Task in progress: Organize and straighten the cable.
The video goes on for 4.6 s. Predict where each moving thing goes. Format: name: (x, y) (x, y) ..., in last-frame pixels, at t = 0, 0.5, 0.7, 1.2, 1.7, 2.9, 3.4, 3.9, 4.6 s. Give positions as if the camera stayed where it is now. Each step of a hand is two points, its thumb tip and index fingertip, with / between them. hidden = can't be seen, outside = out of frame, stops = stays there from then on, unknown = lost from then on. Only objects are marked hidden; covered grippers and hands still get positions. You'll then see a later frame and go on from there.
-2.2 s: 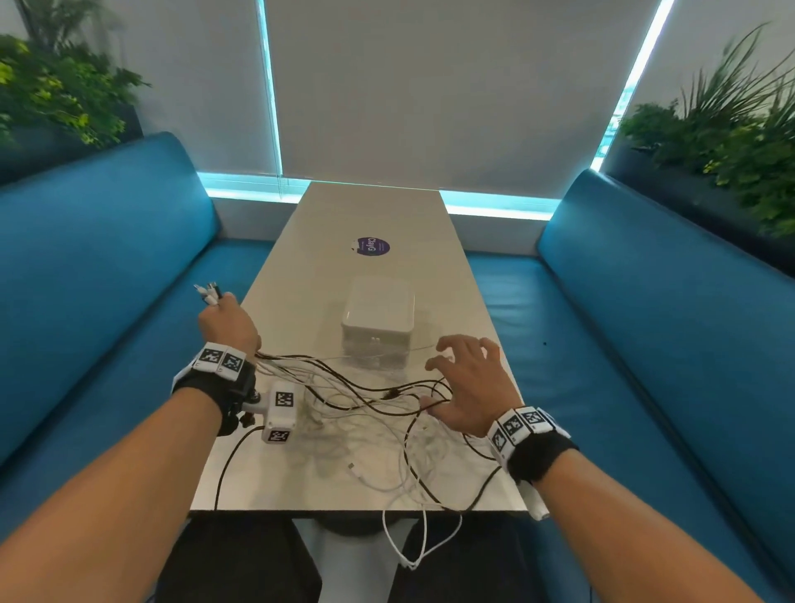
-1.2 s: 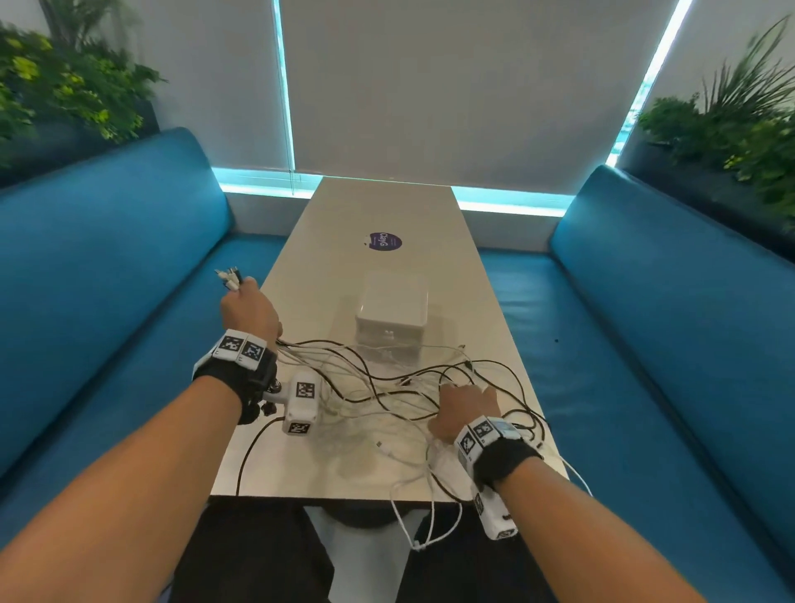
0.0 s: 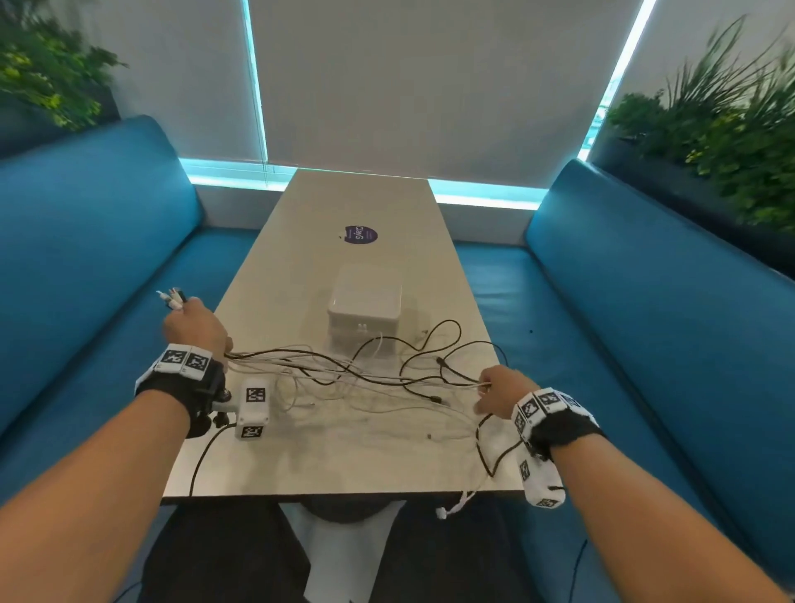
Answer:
bundle of black and white cables: (366, 375) (369, 375) (372, 376) (374, 387) (377, 382) (360, 387) (390, 394) (378, 395) (376, 393)
left hand: (195, 304)/(203, 316) (197, 312)/(203, 323) (215, 311)/(219, 320) (211, 321)/(217, 332) (214, 311)/(220, 324) (206, 297)/(212, 310) (224, 294)/(231, 308) (222, 299)/(229, 306) (211, 300)/(216, 308)
right hand: (477, 405)/(483, 397) (466, 400)/(490, 395) (517, 377)/(510, 379) (505, 404)/(514, 389) (490, 420)/(502, 388) (409, 399)/(428, 403) (524, 407)/(523, 407) (442, 395)/(426, 381) (464, 435)/(471, 416)

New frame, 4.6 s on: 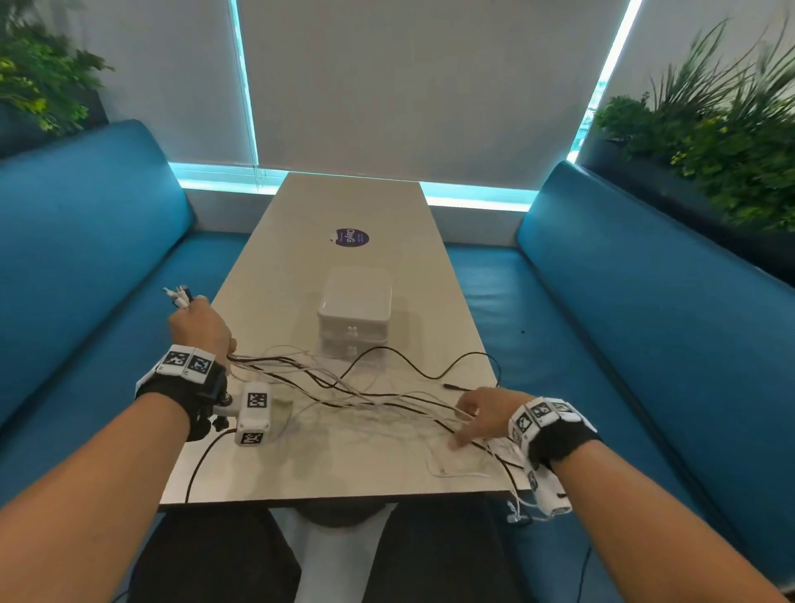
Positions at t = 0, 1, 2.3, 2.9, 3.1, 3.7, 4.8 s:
bundle of black and white cables: (366, 395) (380, 397) (340, 370) (370, 369) (375, 373) (384, 381) (380, 385)
left hand: (198, 304)/(205, 312) (192, 307)/(198, 316) (222, 269)/(223, 284) (210, 287)/(214, 295) (218, 288)/(225, 297) (219, 282)/(227, 290) (198, 293)/(206, 299)
right hand: (454, 436)/(461, 416) (526, 415)/(546, 400) (400, 404)/(401, 398) (459, 399)/(480, 392) (479, 402)/(490, 403) (490, 408)/(497, 413) (511, 409)/(526, 409)

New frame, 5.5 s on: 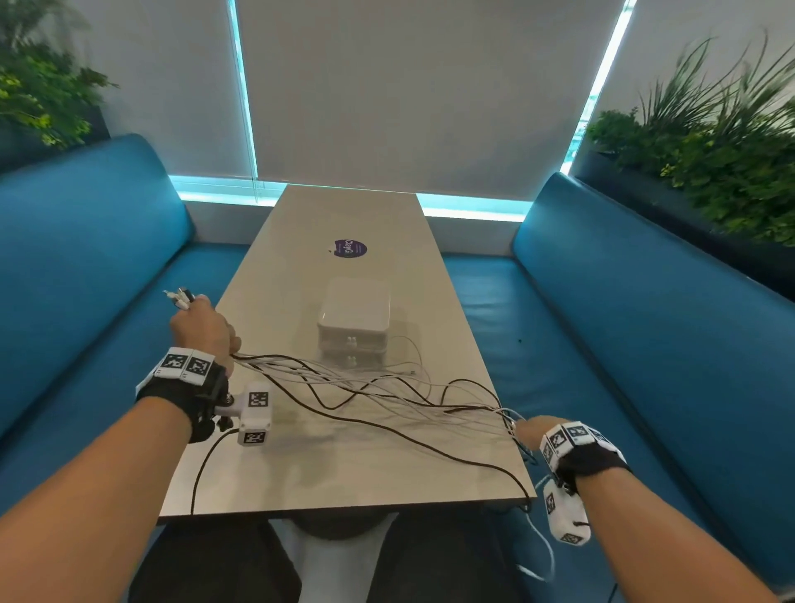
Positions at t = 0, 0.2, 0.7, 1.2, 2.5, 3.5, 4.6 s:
bundle of black and white cables: (383, 398) (381, 396) (386, 397) (382, 402) (359, 359) (378, 389) (382, 407)
left hand: (205, 302)/(211, 309) (198, 295)/(204, 304) (200, 297)/(208, 305) (189, 305)/(197, 312) (193, 262)/(189, 274) (165, 272)/(171, 279) (204, 297)/(204, 305)
right hand: (519, 413)/(530, 432) (525, 430)/(545, 453) (542, 436)/(541, 423) (557, 423)/(579, 441) (456, 412)/(483, 409) (553, 437)/(559, 446) (511, 421)/(510, 435)

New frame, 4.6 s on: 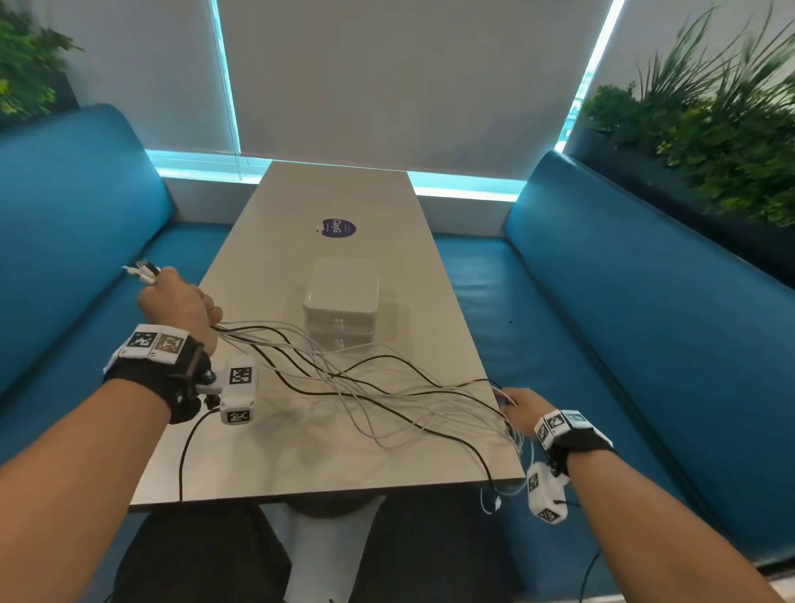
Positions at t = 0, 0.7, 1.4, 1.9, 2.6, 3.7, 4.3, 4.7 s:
bundle of black and white cables: (370, 392) (377, 388) (302, 345) (362, 322) (374, 349) (297, 365) (295, 371) (308, 379)
left hand: (179, 279)/(179, 286) (202, 272)/(206, 281) (244, 246)/(245, 268) (191, 219)/(191, 230) (139, 233)/(140, 241) (255, 279)/(260, 301) (218, 302)/(216, 324) (304, 335)/(294, 360)
right hand: (501, 404)/(500, 417) (493, 412)/(505, 391) (312, 374)/(307, 372) (453, 374)/(471, 385) (539, 406)/(561, 419) (274, 400)/(295, 373) (325, 380)/(347, 393) (337, 363)/(339, 380)

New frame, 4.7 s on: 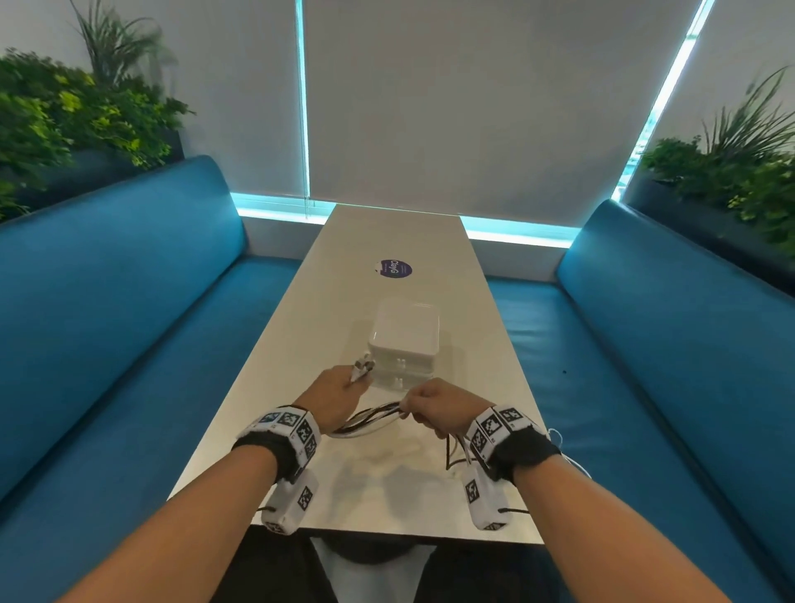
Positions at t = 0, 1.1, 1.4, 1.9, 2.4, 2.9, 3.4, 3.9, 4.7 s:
bundle of black and white cables: (375, 415) (396, 395) (407, 370) (397, 378) (388, 396) (391, 429) (405, 416) (409, 410) (396, 389)
left hand: (374, 372)/(363, 396) (404, 405)/(399, 413) (388, 347)/(384, 360) (399, 367)/(378, 405) (392, 348)/(405, 381) (391, 351)/(380, 379) (409, 443)/(393, 435) (396, 420)/(399, 418) (410, 394)/(387, 414)
right hand: (402, 402)/(403, 419) (407, 396)/(415, 410) (410, 391)/(423, 397) (398, 419)/(402, 414) (391, 419)/(400, 415) (418, 437)/(440, 449) (408, 428)/(425, 426) (426, 420)/(445, 434) (419, 425)/(422, 425)

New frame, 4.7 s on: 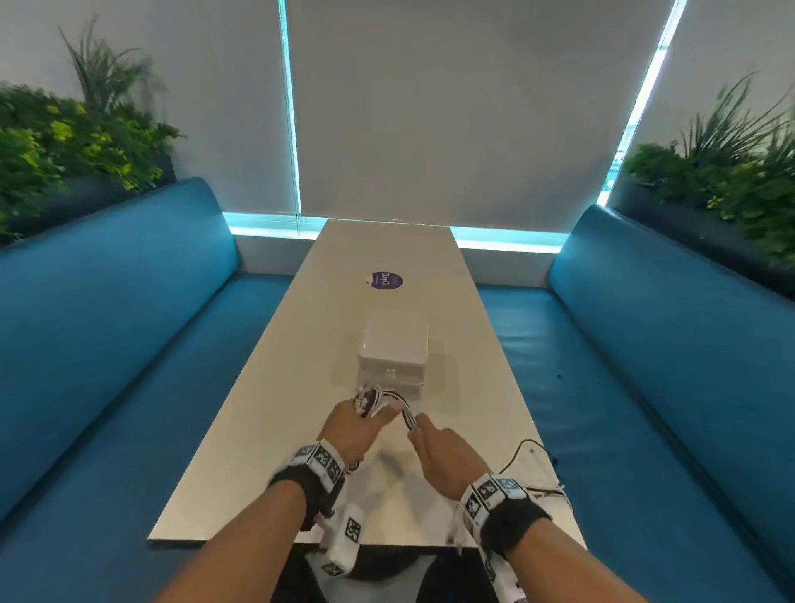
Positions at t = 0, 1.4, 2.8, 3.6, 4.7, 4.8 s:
bundle of black and white cables: (385, 399) (394, 418) (379, 403) (373, 415) (355, 387) (359, 389)
left hand: (399, 403)/(378, 425) (419, 414)/(400, 424) (407, 402)/(392, 416) (399, 393)/(394, 406) (374, 372)/(371, 387) (377, 371)/(371, 387)
right hand: (409, 434)/(413, 434) (410, 440)/(422, 437) (393, 431)/(389, 427) (376, 437)/(369, 409) (382, 431)/(387, 444) (383, 434)/(391, 447)

